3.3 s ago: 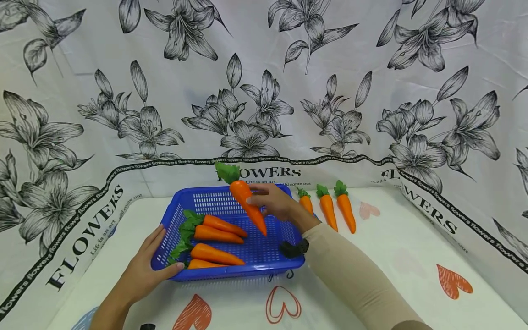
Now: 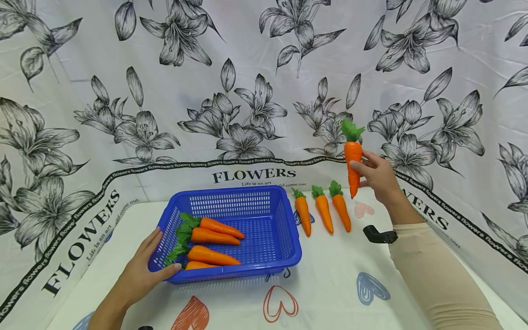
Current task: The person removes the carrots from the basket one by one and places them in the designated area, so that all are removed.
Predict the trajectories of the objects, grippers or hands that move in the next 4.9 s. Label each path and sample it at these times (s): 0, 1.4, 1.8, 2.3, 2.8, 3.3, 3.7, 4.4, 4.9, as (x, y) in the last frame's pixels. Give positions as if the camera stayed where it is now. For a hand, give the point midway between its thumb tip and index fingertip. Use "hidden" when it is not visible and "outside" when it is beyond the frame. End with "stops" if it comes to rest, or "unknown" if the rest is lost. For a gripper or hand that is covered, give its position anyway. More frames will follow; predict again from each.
orange toy carrot with green leaves: (353, 160) (362, 177) (360, 184) (360, 196) (357, 205) (358, 204) (358, 204) (358, 204) (355, 207)
right hand: (350, 155) (362, 173) (360, 180) (360, 193) (358, 205) (360, 207) (360, 206) (363, 207) (370, 200)

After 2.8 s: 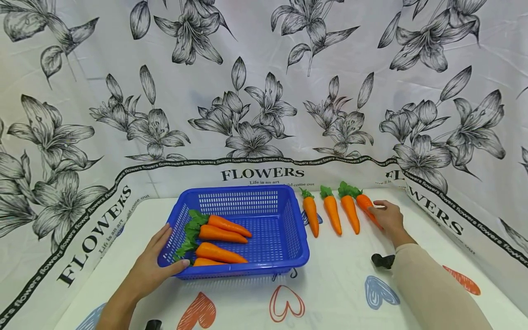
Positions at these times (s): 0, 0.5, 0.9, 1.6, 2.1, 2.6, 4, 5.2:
right hand: (367, 206) (370, 208) (370, 208) (373, 209) (381, 202) (391, 188) (382, 179) (274, 167)

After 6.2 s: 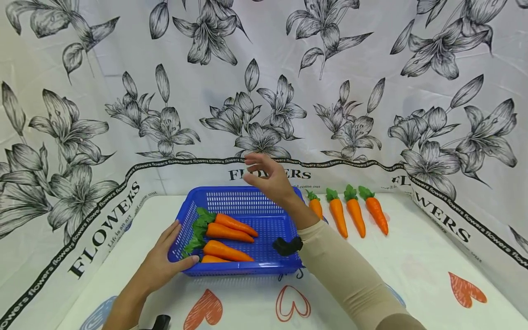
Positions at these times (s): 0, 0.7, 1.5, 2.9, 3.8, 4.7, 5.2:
orange toy carrot with green leaves: (232, 224) (232, 224) (232, 224) (234, 234) (235, 226) (235, 191) (241, 178)
right hand: (240, 166) (223, 191) (222, 215) (221, 228) (222, 222) (225, 184) (232, 170)

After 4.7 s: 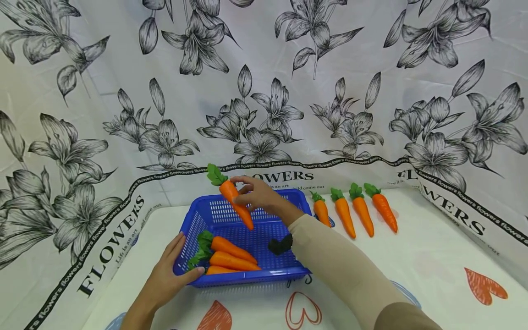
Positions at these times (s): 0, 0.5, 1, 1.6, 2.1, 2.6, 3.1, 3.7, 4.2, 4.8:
orange toy carrot with green leaves: (234, 198) (237, 186) (242, 188) (257, 193) (277, 197) (300, 205) (317, 209) (342, 212) (357, 216) (360, 222)
right hand: (224, 191) (229, 177) (234, 178) (253, 181) (275, 185) (297, 192) (317, 197) (344, 201) (357, 203) (360, 210)

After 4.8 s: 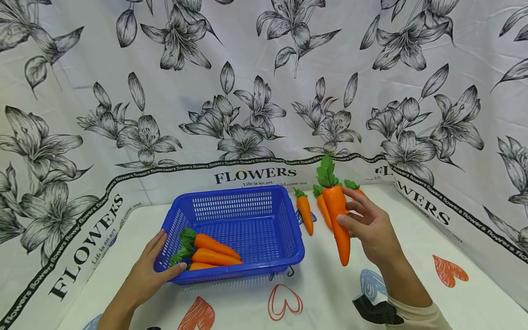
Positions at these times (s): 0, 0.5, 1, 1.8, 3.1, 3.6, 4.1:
orange toy carrot with green leaves: (337, 214) (333, 215) (326, 223) (322, 235) (323, 255) (323, 258) (325, 260)
right hand: (337, 202) (332, 204) (323, 210) (317, 225) (315, 246) (315, 249) (316, 251)

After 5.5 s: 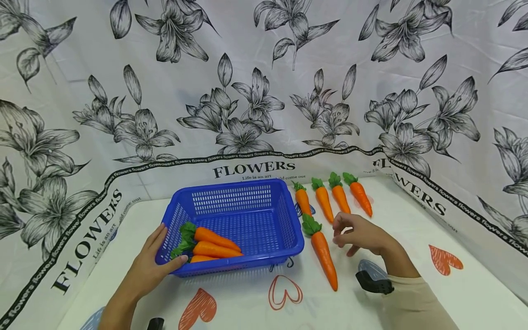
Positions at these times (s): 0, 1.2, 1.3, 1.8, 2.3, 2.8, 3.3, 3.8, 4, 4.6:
right hand: (330, 237) (338, 215) (336, 212) (314, 198) (285, 185) (258, 178) (233, 178) (217, 189) (212, 192) (204, 199)

